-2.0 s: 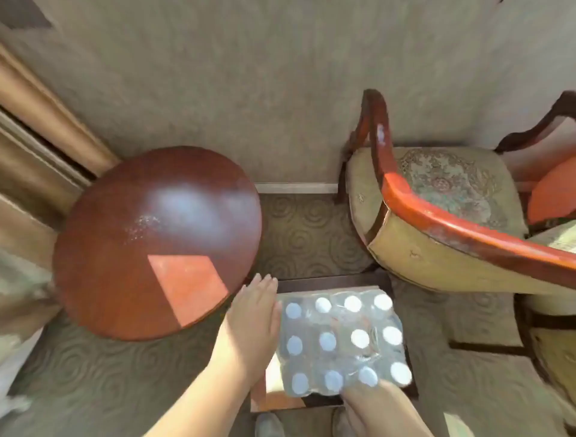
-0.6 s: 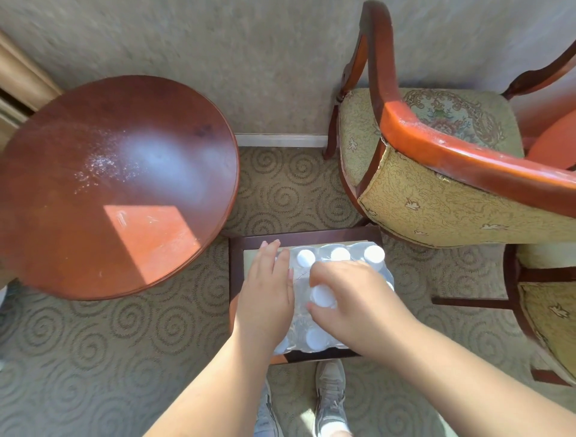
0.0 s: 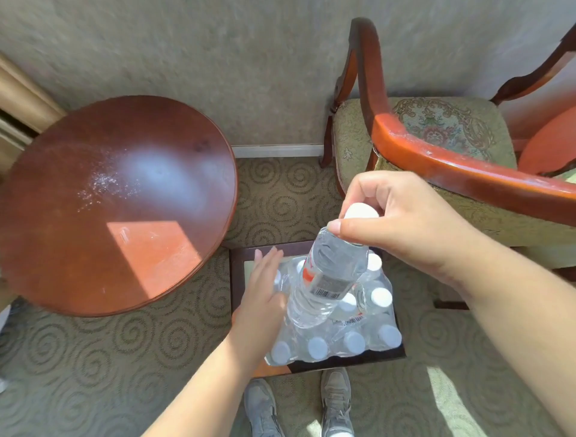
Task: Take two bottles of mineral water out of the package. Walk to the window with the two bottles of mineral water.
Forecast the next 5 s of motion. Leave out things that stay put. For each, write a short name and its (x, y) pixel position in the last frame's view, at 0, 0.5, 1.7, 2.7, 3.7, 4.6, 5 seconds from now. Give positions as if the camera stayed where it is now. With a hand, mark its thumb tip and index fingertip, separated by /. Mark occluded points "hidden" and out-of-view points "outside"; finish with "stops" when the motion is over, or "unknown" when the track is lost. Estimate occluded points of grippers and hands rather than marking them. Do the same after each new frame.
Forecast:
clear water bottle with white cap: (329, 268) (305, 273) (298, 283) (306, 291) hidden hidden hidden
clear water bottle with white cap: (345, 308) (345, 308) (361, 252) (356, 293) hidden hidden hidden
left hand: (293, 288)/(288, 248) (333, 329)/(317, 281) (326, 318)/(309, 280) (332, 328)/(330, 296) unknown
right hand: (329, 230)/(350, 228) (270, 168)/(300, 195) (368, 193)/(374, 202) (339, 304)/(351, 266) unknown

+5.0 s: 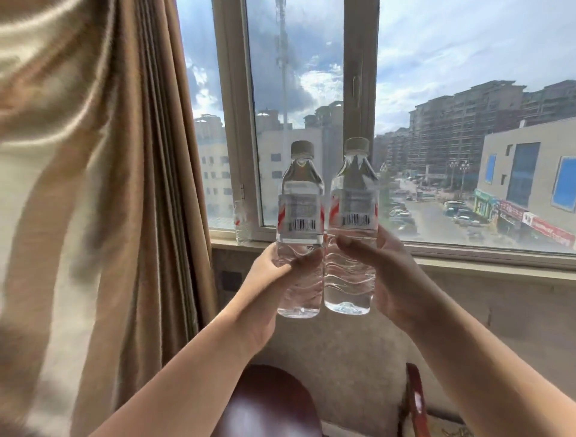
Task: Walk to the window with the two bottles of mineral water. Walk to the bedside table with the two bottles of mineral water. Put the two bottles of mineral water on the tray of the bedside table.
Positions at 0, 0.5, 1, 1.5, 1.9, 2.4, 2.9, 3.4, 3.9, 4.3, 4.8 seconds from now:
clear water bottle with white cap: (301, 231) outside hidden hidden hidden hidden hidden hidden hidden hidden hidden
clear water bottle with white cap: (352, 228) (10, 325) hidden hidden hidden hidden hidden hidden hidden hidden hidden
left hand: (323, 258)/(314, 241) outside unknown
right hand: (336, 242)/(329, 220) outside unknown

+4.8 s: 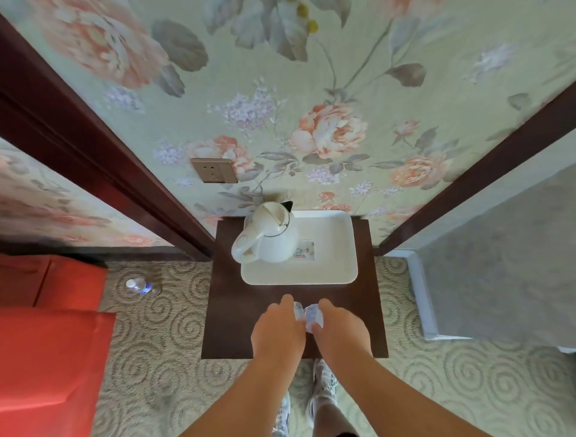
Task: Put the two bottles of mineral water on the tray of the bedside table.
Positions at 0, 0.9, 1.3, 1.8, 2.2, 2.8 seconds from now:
clear water bottle with white cap: (295, 312) (316, 206) (317, 206) (318, 207) (317, 212) (323, 206)
clear water bottle with white cap: (314, 316) (343, 207) (337, 203) (335, 208) (337, 213) (341, 205)
left hand: (299, 310)/(291, 300) (319, 195)/(313, 193) (322, 189)/(317, 188) (318, 194)/(315, 194) (313, 199)/(320, 196) (316, 193)/(321, 192)
right hand: (318, 318)/(319, 307) (345, 192)/(352, 192) (334, 190)/(341, 192) (336, 193)/(338, 189) (340, 203)/(344, 198) (349, 192)/(349, 185)

